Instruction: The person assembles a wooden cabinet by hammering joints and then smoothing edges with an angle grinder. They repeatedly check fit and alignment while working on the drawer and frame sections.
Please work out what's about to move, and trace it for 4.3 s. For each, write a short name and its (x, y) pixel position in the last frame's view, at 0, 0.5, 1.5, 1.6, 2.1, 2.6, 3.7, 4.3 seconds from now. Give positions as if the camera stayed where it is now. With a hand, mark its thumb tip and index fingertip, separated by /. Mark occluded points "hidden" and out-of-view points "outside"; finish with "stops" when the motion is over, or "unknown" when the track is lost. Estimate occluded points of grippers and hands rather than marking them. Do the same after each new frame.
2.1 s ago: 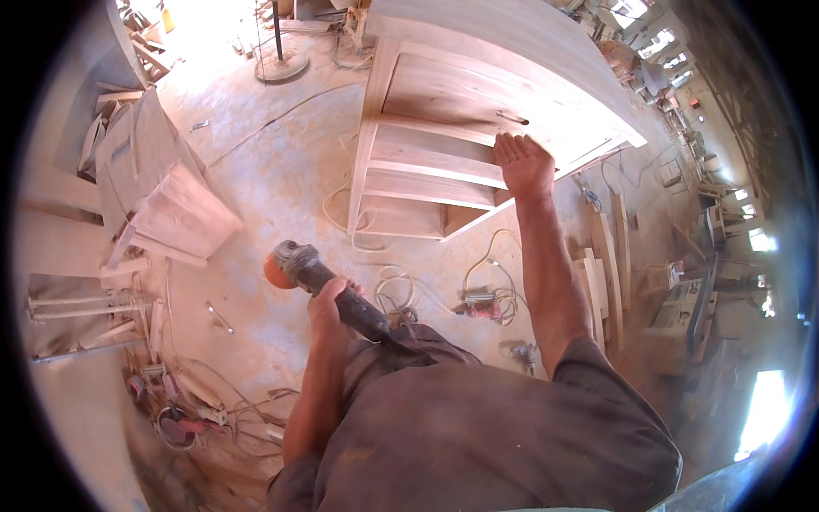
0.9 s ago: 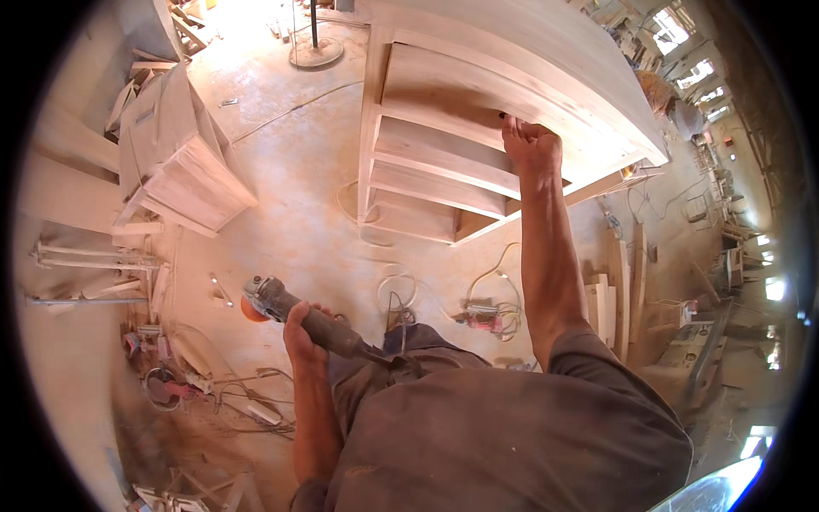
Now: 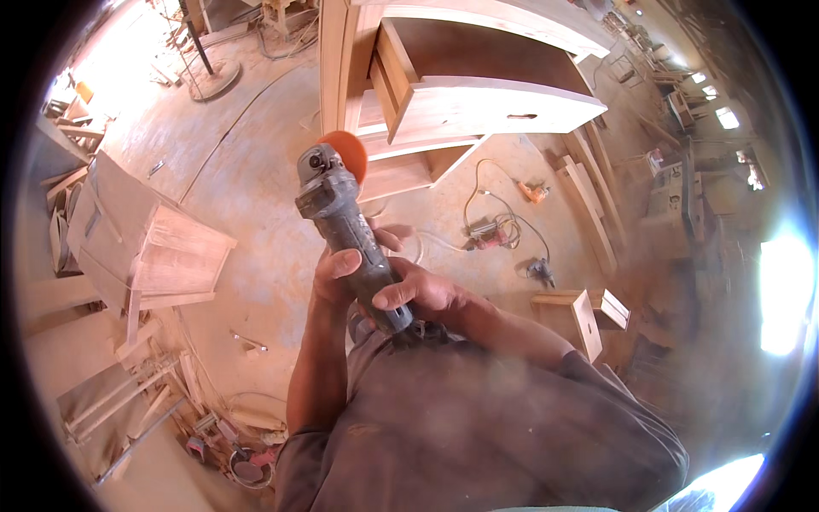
angle grinder with orange disc: (348, 233) (355, 198) (358, 196) (362, 193) (363, 183) (362, 186) (294, 281) (339, 295)
wooden drawer with slot handle: (496, 100) (496, 100) (496, 100) (496, 100) (496, 100) (496, 100) (495, 102) (471, 59)
left hand: (352, 257)/(372, 221) (384, 220)/(380, 218) (380, 217)/(379, 213) (382, 223)/(381, 218) (383, 213)/(378, 209) (383, 218)/(379, 214) (307, 271)/(312, 263) (344, 284)/(349, 276)
right hand: (379, 302)/(351, 277) (350, 278)/(366, 233) (343, 264)/(368, 223) (347, 263)/(374, 219) (340, 257)/(371, 223) (340, 257)/(374, 218) (543, 117)/(530, 114) (518, 70)/(500, 66)

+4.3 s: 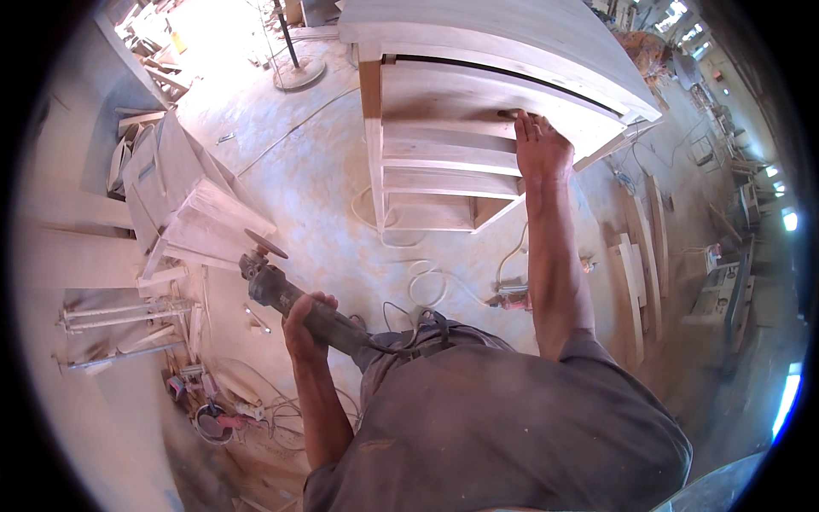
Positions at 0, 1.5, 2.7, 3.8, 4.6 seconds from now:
angle grinder with orange disc: (299, 307) (296, 327) (333, 301) (351, 316) (287, 323)
left hand: (305, 300)/(316, 294) (302, 320)/(308, 320) (342, 295)/(342, 299) (355, 300)/(351, 306) (294, 309)/(298, 310)
right hand: (546, 123)/(533, 117) (479, 198)/(475, 192) (435, 325)/(435, 317) (511, 131)/(504, 113) (530, 109)/(516, 101)

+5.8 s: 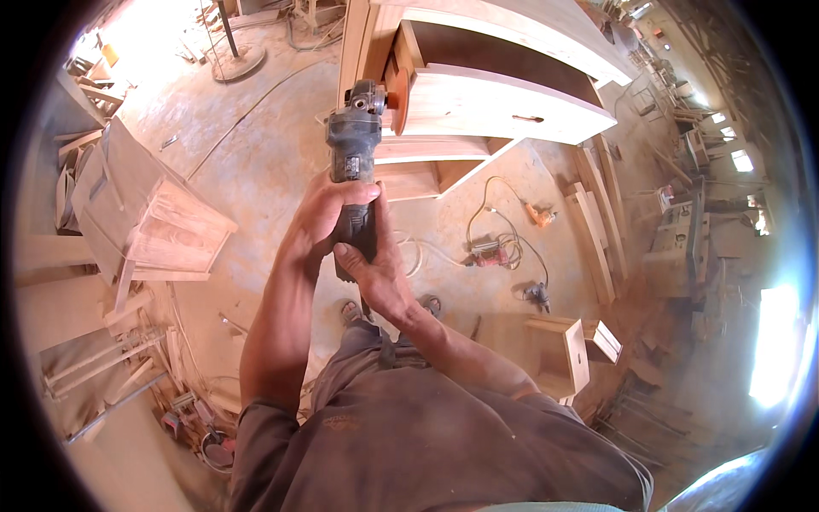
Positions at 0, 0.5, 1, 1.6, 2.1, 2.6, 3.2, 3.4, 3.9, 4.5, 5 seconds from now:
angle grinder with orange disc: (354, 174) (355, 172) (359, 169) (356, 173) (319, 213) (319, 254) (331, 297) (317, 311) (308, 306) (387, 301) (427, 298)
wooden drawer with slot handle: (503, 100) (503, 100) (503, 100) (503, 100) (503, 100) (495, 72) (478, 62) (486, 60) stops
left hand: (371, 189)/(368, 183) (375, 190)/(370, 182) (376, 193)/(377, 186) (376, 193)/(372, 183) (337, 218)/(337, 207) (334, 252)/(326, 236) (336, 289)/(338, 280) (317, 299)/(320, 295) (313, 294)/(316, 294) (402, 313)/(393, 308) (430, 319)/(422, 310)
right hand: (338, 247)/(381, 188) (341, 246)/(376, 191) (341, 248)/(380, 194) (338, 249)/(381, 191) (534, 141)/(533, 132) (532, 85)/(523, 76) (515, 67)/(513, 59) (514, 69)/(511, 60) (390, 259)/(382, 246) (388, 343)/(398, 326) (412, 328)/(422, 315)

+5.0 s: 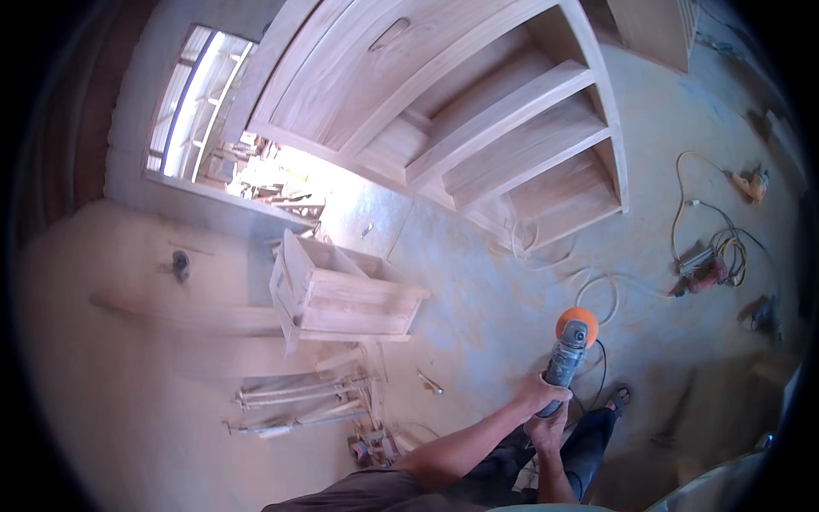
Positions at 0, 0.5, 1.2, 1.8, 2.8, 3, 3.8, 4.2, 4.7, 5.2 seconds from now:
angle grinder with orange disc: (563, 366) (570, 370) (665, 375) (779, 324) hidden hidden outside hidden outside hidden
wooden drawer with slot handle: (381, 41) (381, 41) (381, 41) (402, 43) (394, 51) stops
left hand: (564, 395)/(562, 381) (571, 403)/(566, 385) (427, 154)/(451, 144) (345, 64)/(374, 79) unknown
right hand: (524, 407)/(550, 389) (528, 415)/(549, 395) (593, 420)/(626, 398) (738, 392)/(749, 358) unknown

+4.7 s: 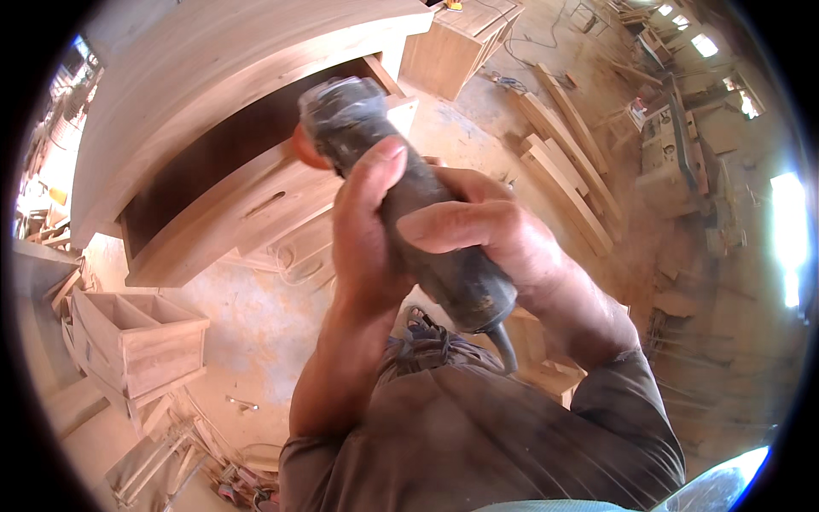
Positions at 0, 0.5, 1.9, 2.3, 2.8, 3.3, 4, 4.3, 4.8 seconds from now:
angle grinder with orange disc: (403, 198) (506, 156) (382, 200) (507, 154) (563, 196) (523, 245) (454, 289) (451, 299) (457, 298)
wooden drawer with slot handle: (256, 186) (256, 186) (256, 186) (256, 186) (273, 179) (237, 151) (236, 129) (234, 139) (234, 139)
left hand: (386, 143)/(418, 147) (495, 110)/(507, 118) (354, 148)/(393, 150) (497, 100)/(515, 116) (234, 213)/(251, 203) (193, 162)/(205, 163) (219, 154)/(212, 142) (208, 159)/(198, 142) (249, 225)/(242, 215)
right hand: (415, 219)/(399, 211) (519, 162)/(489, 171) (392, 229)/(370, 209) (524, 160)/(491, 161) (578, 219)/(546, 204) (531, 273)/(505, 250) (452, 318)/(440, 295) (450, 319)/(440, 300) (455, 320)/(445, 302)

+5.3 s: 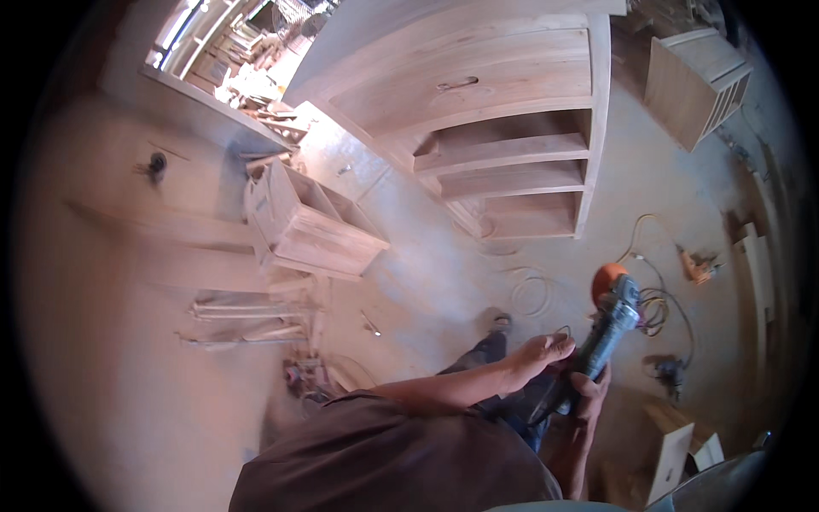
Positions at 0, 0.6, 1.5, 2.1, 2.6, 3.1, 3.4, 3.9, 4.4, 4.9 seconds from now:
angle grinder with orange disc: (596, 346) (435, 322) (367, 374) (390, 384) (409, 418) (411, 414) (386, 401) (310, 376) (305, 367) (313, 383)
wooden drawer with slot handle: (461, 83) (461, 83) (461, 83) (461, 83) (461, 83) (461, 83) (447, 71) (466, 123) (452, 127) (451, 88)
left hand: (569, 342)/(575, 354) (440, 320)/(457, 325) (358, 361)/(367, 365) (385, 374)/(394, 374) (392, 409)/(401, 404) (395, 404)/(402, 404) (375, 391)/(387, 391) (300, 363)/(307, 363) (296, 353)/(303, 355) (307, 370)/(314, 373)
right hand: (576, 376)/(584, 347) (438, 355)/(453, 325) (481, 70)/(490, 76) (479, 56)/(484, 57) (465, 51)/(468, 50) (469, 50)/(470, 50) (469, 51)/(478, 48) (476, 162)/(471, 146) (466, 140)/(463, 135) (455, 66)/(453, 77)

